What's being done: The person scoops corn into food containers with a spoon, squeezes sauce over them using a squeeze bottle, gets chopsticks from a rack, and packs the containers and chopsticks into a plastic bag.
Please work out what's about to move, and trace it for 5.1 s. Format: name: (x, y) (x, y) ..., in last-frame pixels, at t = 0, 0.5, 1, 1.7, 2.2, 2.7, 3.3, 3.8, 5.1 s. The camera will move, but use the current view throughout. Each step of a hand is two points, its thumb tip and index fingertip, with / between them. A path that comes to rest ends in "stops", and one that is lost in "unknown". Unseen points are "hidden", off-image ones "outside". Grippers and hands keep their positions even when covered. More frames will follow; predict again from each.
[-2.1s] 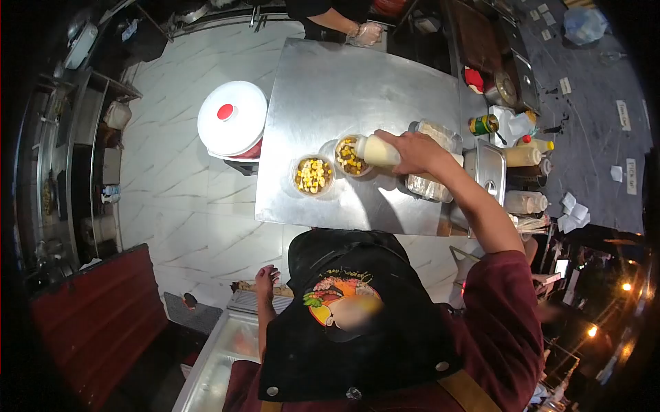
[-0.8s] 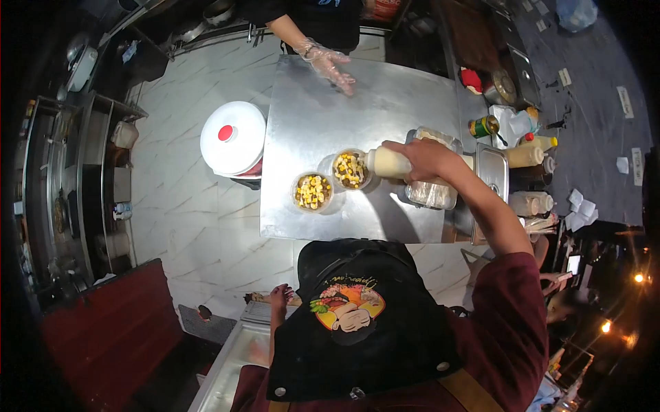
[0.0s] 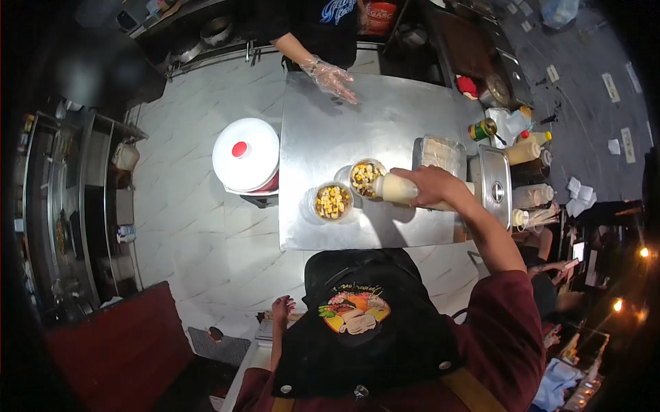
squeeze bottle of creamy sauce: (397, 188) (403, 205) (457, 208) (562, 173) (536, 174) (526, 172) stops
left hand: (285, 293)/(289, 293) (279, 278)/(281, 280) (311, 279)/(311, 280) (379, 266)/(378, 268) (384, 279)/(382, 281) (403, 256)/(400, 260) (392, 250)/(390, 253) (319, 307)/(319, 307) outside
right hand: (413, 207)/(391, 175) (411, 229)/(406, 188) (462, 225)/(474, 192) (570, 173)/(579, 169) (544, 174)/(557, 166) (538, 176)/(546, 171) (576, 212)/(585, 207) (512, 261)/(525, 247) (252, 322)/(239, 320)

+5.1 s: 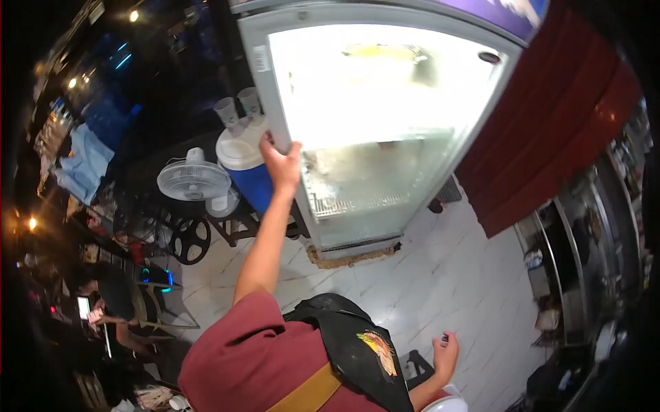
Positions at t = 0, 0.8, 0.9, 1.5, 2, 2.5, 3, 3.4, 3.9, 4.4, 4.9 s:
left hand: (296, 140)/(271, 133) (287, 152)/(279, 147) (278, 159)/(281, 153) (382, 201)/(377, 197) (452, 310)/(448, 307) (345, 361)/(348, 356) (254, 371)/(260, 368) (180, 347)/(184, 345) (158, 306)/(163, 306) (146, 302)/(151, 303) (141, 298)/(146, 299)
right hand: (434, 341)/(445, 335) (364, 300)/(372, 287) (380, 310)/(389, 299) (455, 338)/(461, 336) (431, 363)/(432, 367) (266, 358)/(260, 359) (137, 317)/(139, 314) (131, 247)/(134, 243) (54, 220)/(55, 221) (67, 187)/(67, 184) (71, 188)/(71, 186)

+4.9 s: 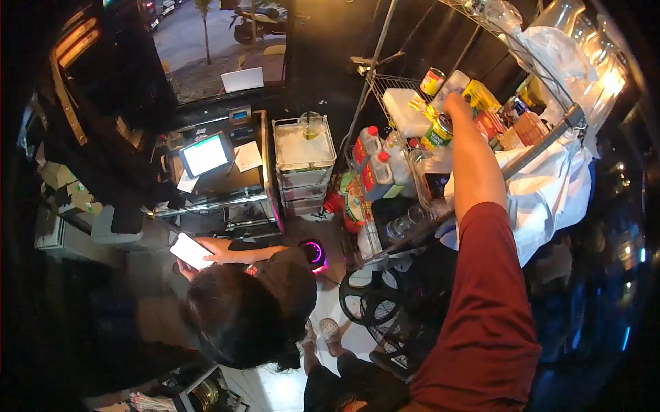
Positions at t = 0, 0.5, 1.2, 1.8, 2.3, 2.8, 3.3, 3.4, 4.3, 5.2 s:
clear plastic lid: hidden hidden hidden (473, 184) outside hidden hidden hidden hidden hidden
clear plastic lid: hidden hidden hidden (495, 199) outside hidden hidden hidden hidden hidden
left hand: (280, 357)/(282, 358) (272, 348)/(275, 348) (265, 337)/(267, 338) (264, 402)/(267, 399) outside unknown
right hand: (447, 105)/(449, 101) (443, 110)/(463, 103) (448, 93)/(477, 96) (447, 209)/(531, 151) outside unknown

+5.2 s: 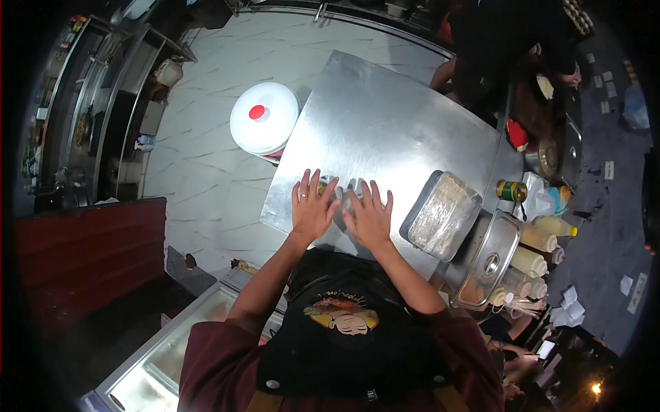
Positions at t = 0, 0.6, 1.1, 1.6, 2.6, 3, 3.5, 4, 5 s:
clear plastic cup of corn: (359, 204) (365, 207) (371, 209) (372, 213) hidden hidden (365, 225) stops
clear plastic lid: (359, 202) (367, 205) (374, 208) (376, 212) hidden hidden (366, 229) stops
clear plastic lid: (321, 195) (320, 192) (324, 193) hidden hidden hidden hidden (335, 191) (335, 191)
wrapped wooden chopsticks: hidden hidden hidden hidden hidden hidden hidden (528, 309) outside
left hand: (339, 202)/(335, 179) (343, 193)/(339, 174) (345, 196)/(346, 181) (349, 197)/(347, 182) (347, 224)/(350, 207) (356, 211)/(358, 195) (361, 190)/(356, 167) (475, 279)/(474, 256) (439, 404)/(434, 402)
right hand: (346, 211)/(352, 193) (347, 215)/(348, 199) (351, 209)/(356, 196) (353, 205)/(360, 201) (352, 213)/(364, 195) (356, 225)/(374, 210) (475, 304)/(487, 300) (532, 309)/(531, 307) outside

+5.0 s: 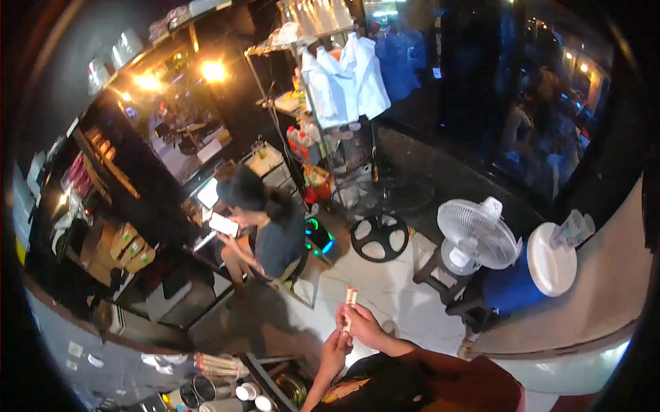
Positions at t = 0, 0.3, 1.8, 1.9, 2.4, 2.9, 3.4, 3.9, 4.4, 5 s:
wrapped wooden chopsticks: (349, 312) (406, 235) (381, 112) (382, 111) (352, 241) outside outside outside outside outside
white plastic bag: hidden hidden (348, 89) (350, 95) (344, 267) outside outside outside outside outside
left hand: (346, 332)/(353, 335) (360, 233)/(362, 233) (348, 105)/(347, 102) (358, 116)/(357, 116) (318, 250)/(313, 247) outside outside outside outside outside
right hand: (346, 308)/(341, 314) (409, 222)/(404, 232) (371, 109)/(369, 109) (372, 105)/(374, 102) (357, 247)/(345, 246) outside outside outside outside outside

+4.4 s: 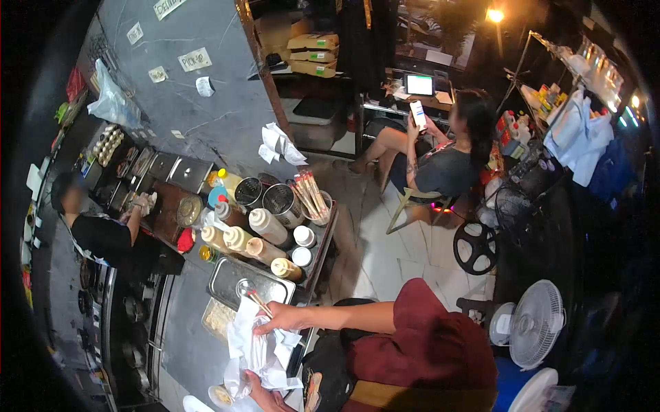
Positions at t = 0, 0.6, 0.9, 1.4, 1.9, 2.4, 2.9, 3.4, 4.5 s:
wrapped wooden chopsticks: (263, 307) (256, 337) (261, 349) (256, 364) (254, 358) (232, 349) (265, 393) (280, 386) hidden
white plastic bag: (258, 350) (281, 370) (271, 368) (231, 372) (247, 385) (258, 405) outside (327, 408) outside
left hand: (252, 370)/(248, 366) (264, 357)/(260, 356) (267, 374)/(261, 367) (261, 378)/(259, 377) (261, 399)/(264, 400) outside outside outside outside
right hand: (255, 335)/(253, 327) (271, 359)/(269, 341) (269, 360)/(261, 350) (260, 380)/(257, 369) (258, 376)/(256, 372) (237, 359)/(229, 359) (279, 400)/(272, 401) (284, 377)/(280, 384) (241, 393)/(227, 386)

